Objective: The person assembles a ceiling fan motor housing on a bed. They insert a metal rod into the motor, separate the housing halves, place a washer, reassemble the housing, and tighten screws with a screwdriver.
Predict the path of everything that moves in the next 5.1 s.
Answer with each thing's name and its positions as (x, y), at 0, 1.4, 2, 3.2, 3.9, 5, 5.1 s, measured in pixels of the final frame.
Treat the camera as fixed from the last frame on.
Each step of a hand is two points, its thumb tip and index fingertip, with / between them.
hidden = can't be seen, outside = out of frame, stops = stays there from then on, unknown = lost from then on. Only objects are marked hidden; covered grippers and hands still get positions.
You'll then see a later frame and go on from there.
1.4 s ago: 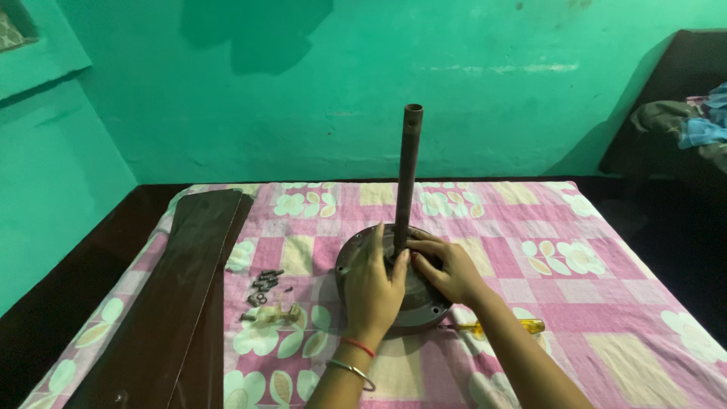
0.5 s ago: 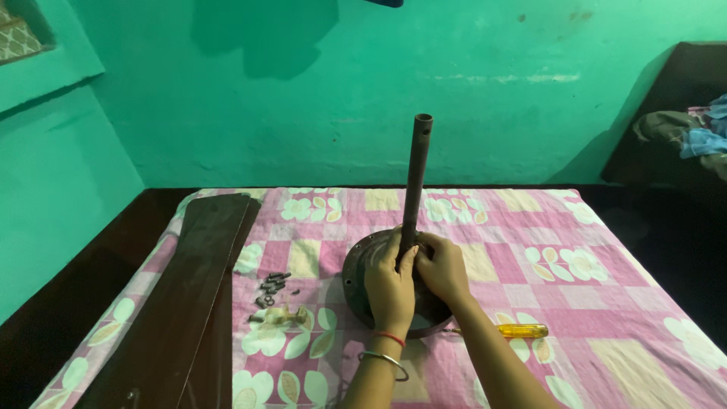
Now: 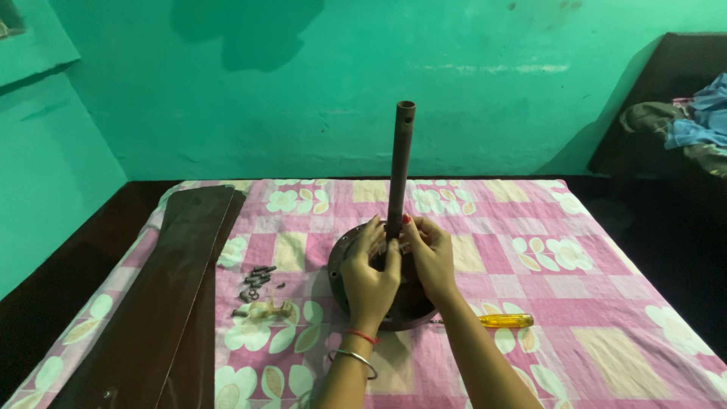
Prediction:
left hand: (393, 241)/(381, 218) (376, 247)/(379, 228) (375, 250)/(379, 229) stops

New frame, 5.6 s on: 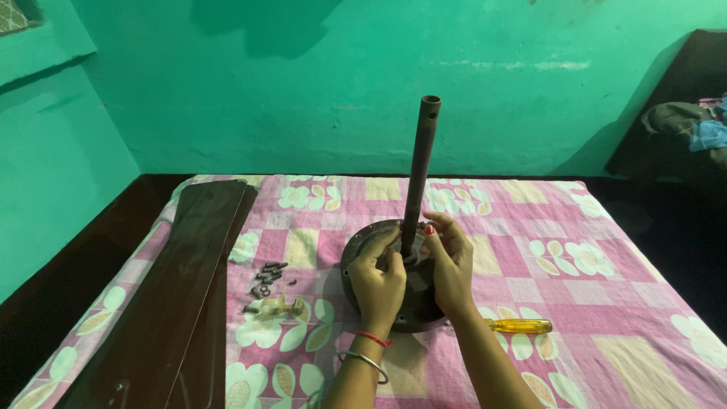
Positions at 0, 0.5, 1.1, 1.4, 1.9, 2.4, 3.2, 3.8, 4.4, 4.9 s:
small metal bolt: (420, 226) (421, 225) (421, 224) (422, 224) (423, 224) hidden hidden hidden (423, 220) (403, 227)
left hand: (392, 250)/(399, 227) (393, 249)/(400, 227) (392, 249)/(398, 228) (392, 247)/(397, 227) (394, 248)/(400, 226) (394, 248)/(401, 226) (395, 249)/(401, 226) (396, 247)/(401, 226) (400, 231)/(403, 221) (402, 232)/(404, 223)

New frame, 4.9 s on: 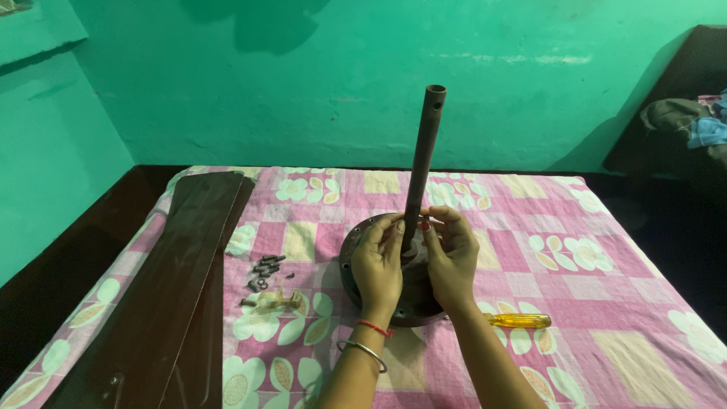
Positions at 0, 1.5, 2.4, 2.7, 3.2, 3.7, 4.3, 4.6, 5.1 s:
small metal nut: (427, 218) hidden hidden hidden hidden hidden (294, 264) stops
small metal bolt: (401, 220) (360, 225) (273, 265) (264, 274) hidden hidden hidden hidden hidden
left hand: (400, 225)/(402, 216) (361, 231)/(364, 223) (269, 266)/(270, 262) (268, 282)/(269, 275) (257, 253)/(256, 255) (330, 243)/(329, 242) (338, 250)/(339, 243) stops
right hand: (425, 226)/(430, 211) (428, 230)/(429, 228) (325, 266)/(319, 258) (295, 264)/(291, 261) (286, 271)/(289, 260) (402, 269)/(394, 260) (446, 274)/(438, 255) (445, 276)/(437, 255) (446, 277)/(447, 248)

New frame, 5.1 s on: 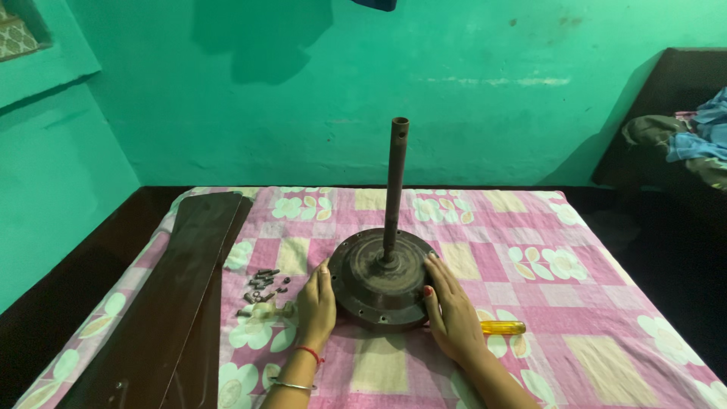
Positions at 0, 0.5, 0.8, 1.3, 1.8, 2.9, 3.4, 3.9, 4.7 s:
left hand: (323, 266)/(328, 256) (370, 297)/(339, 249) (376, 334)/(337, 251) (390, 330)/(330, 253) (385, 331)/(334, 255) (382, 335)/(338, 254) (385, 331)/(333, 256) (415, 320)/(337, 275) (380, 333)/(339, 245)
right hand: (427, 289)/(428, 261) (401, 338)/(442, 256) (402, 335)/(442, 251) (400, 332)/(440, 248) (402, 334)/(437, 252) (405, 335)/(446, 254) (403, 333)/(444, 250) (406, 327)/(442, 251) (410, 330)/(446, 238)

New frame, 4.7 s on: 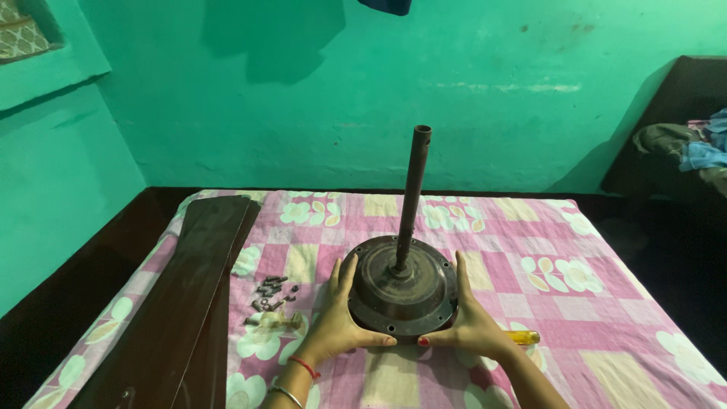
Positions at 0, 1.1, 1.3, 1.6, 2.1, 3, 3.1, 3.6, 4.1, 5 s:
dark motor housing cover with metal rod: (401, 270) (400, 270) (399, 271) (399, 269) (398, 272) (397, 270) (398, 270) (398, 271) (402, 270) (479, 278)
motor housing bowl with silver ring: (404, 337) (401, 340) (400, 341) (403, 337) (402, 340) hidden hidden hidden (359, 306) (391, 289)
left hand: (392, 346)/(350, 253) (423, 333)/(388, 252) (402, 317)/(367, 255) (398, 347)/(361, 261) (393, 346)/(344, 259) (393, 344)/(335, 257) (394, 344)/(334, 255) (394, 347)/(330, 258) (391, 348)/(330, 258) (388, 351)/(339, 258)
right hand: (422, 343)/(460, 248) (421, 341)/(451, 253) (422, 344)/(449, 256) (421, 340)/(446, 260) (424, 284)/(431, 254) (429, 216)/(404, 250) (430, 216)/(404, 252) (436, 221)/(408, 252) (481, 205)/(439, 241) (585, 287)/(538, 272)

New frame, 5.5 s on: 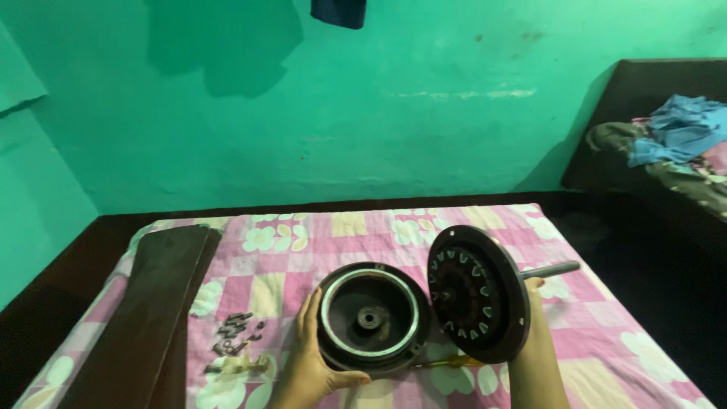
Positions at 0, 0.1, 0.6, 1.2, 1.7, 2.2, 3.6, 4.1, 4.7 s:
left hand: (370, 383)/(312, 290) (372, 383)/(314, 291) (370, 380)/(313, 289) (370, 378)/(313, 288) (376, 383)/(319, 296) (377, 386)/(333, 311) (347, 359)/(318, 324) (312, 372)/(307, 326) (325, 349)/(302, 314)
right hand: (525, 270)/(493, 279) (521, 264)/(491, 275) (501, 257)/(480, 259) (586, 308)/(526, 276) (542, 306)/(516, 293) (547, 309)/(504, 313) (456, 377)/(492, 349) (413, 408)/(404, 352) (365, 349)/(363, 317)

